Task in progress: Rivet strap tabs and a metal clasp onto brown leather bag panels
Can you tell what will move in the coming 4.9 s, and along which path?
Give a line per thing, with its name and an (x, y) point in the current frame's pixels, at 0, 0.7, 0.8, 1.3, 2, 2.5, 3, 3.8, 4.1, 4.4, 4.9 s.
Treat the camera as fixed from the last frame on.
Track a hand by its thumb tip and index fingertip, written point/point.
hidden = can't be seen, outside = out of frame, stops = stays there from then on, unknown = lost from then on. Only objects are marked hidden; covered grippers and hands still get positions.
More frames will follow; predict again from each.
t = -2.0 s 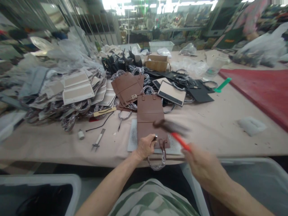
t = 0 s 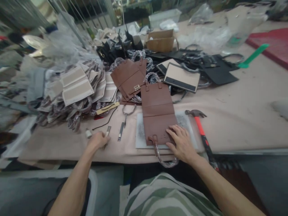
claw hammer with red and black handle: (202, 134) (202, 134) (202, 134) (202, 134) (202, 134) (202, 134) (202, 134) (202, 136) (206, 135) (196, 141) (197, 145)
flat dark steel punch: (121, 132) (121, 132) (119, 128) (122, 125) (155, 135) (157, 138) (158, 136) (160, 134) stops
left hand: (109, 136)/(104, 138) (114, 131)/(112, 132) (121, 132)/(117, 133) (128, 128)/(124, 130) (158, 136)/(159, 134) (159, 139)/(161, 137) (160, 137)/(162, 136) stops
right hand: (168, 141)/(167, 131) (168, 141)/(167, 130) (168, 141)/(167, 130) (167, 142)/(167, 131) (167, 142)/(167, 131) (167, 142)/(167, 131) (168, 142)/(167, 131) (199, 137)/(201, 134) (199, 130)/(202, 134) (201, 143)/(208, 152) (196, 148)/(203, 155)

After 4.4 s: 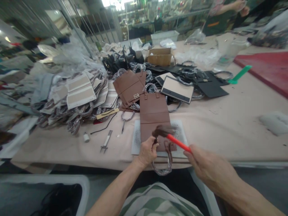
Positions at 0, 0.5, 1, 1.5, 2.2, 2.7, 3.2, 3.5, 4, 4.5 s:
claw hammer with red and black handle: (185, 148) (187, 152) (192, 141) (195, 144) stops
flat dark steel punch: (155, 140) (155, 143) (154, 142) (145, 136) (118, 134) (118, 139) stops
two-pronged metal punch: (107, 141) (107, 141) (107, 141) (107, 141) (107, 141) (107, 135) (107, 139) (107, 141) stops
thin round metal punch: (123, 127) (123, 127) (123, 127) (123, 127) (123, 127) (123, 127) (121, 124) (140, 132) (153, 138) (152, 139)
left hand: (156, 144)/(158, 143) (156, 144)/(158, 142) (157, 145)/(158, 142) (150, 137)/(149, 136) (117, 139)/(116, 137) (111, 134)/(109, 136) (122, 124)/(120, 124) (142, 130)/(140, 128) (157, 140)/(157, 140) (156, 139)/(154, 139)
right hand: (188, 150)/(196, 158) (186, 155)/(192, 162) (188, 139)/(188, 136) (163, 147)/(162, 136) stops

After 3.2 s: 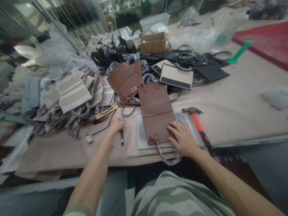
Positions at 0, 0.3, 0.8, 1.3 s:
thin round metal punch: (123, 121) (144, 126) (159, 130) (157, 131)
left hand: (123, 120)/(122, 121) (146, 124)/(143, 122) (162, 131)/(163, 131) (161, 131)/(160, 131)

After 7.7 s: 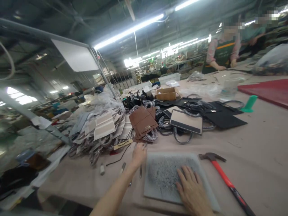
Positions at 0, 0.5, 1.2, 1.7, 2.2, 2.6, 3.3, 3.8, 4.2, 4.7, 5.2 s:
brown leather bag panel with metal clasp: (143, 121) (145, 126) (151, 136) (162, 158) (164, 163) (165, 158) (163, 155) stops

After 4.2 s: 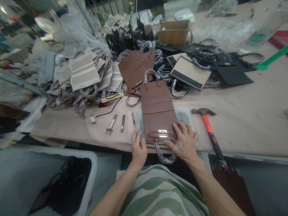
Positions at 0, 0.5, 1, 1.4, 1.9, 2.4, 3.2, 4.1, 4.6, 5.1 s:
two-pronged metal punch: (112, 124) (112, 124) (112, 124) (112, 124) (112, 122) (129, 122) (138, 127) (141, 127) (143, 125) (140, 130)
left hand: (142, 139)/(142, 132) (150, 139)/(150, 130) (148, 136)/(150, 128) (140, 130)/(142, 125) (114, 125)/(112, 124) (134, 125)/(132, 123) (144, 131)/(143, 129) (146, 131)/(146, 129) (148, 130)/(148, 127) (147, 132)/(146, 132)
right hand: (167, 138)/(174, 125) (164, 139)/(166, 127) (163, 137)/(166, 126) (162, 136)/(165, 125) stops

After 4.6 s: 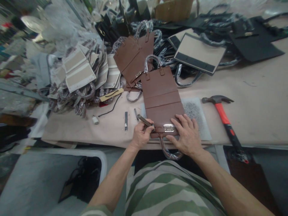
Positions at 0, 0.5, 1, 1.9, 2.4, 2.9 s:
claw hammer with red and black handle: (226, 124) (226, 124) (226, 124) (232, 130) (228, 134) (226, 129)
two-pronged metal punch: (146, 122) (144, 128) (150, 129) (152, 129) (148, 131) (152, 129)
left hand: (152, 127)/(152, 124) (152, 130)/(151, 129) (154, 131)/(156, 129) (154, 131)/(157, 129) (153, 132)/(154, 130) (155, 131)/(157, 130)
right hand: (168, 134)/(171, 120) (168, 134)/(171, 120) (168, 134)/(172, 120) (223, 121)/(220, 123) (214, 123)/(219, 128) (216, 119)/(217, 121)

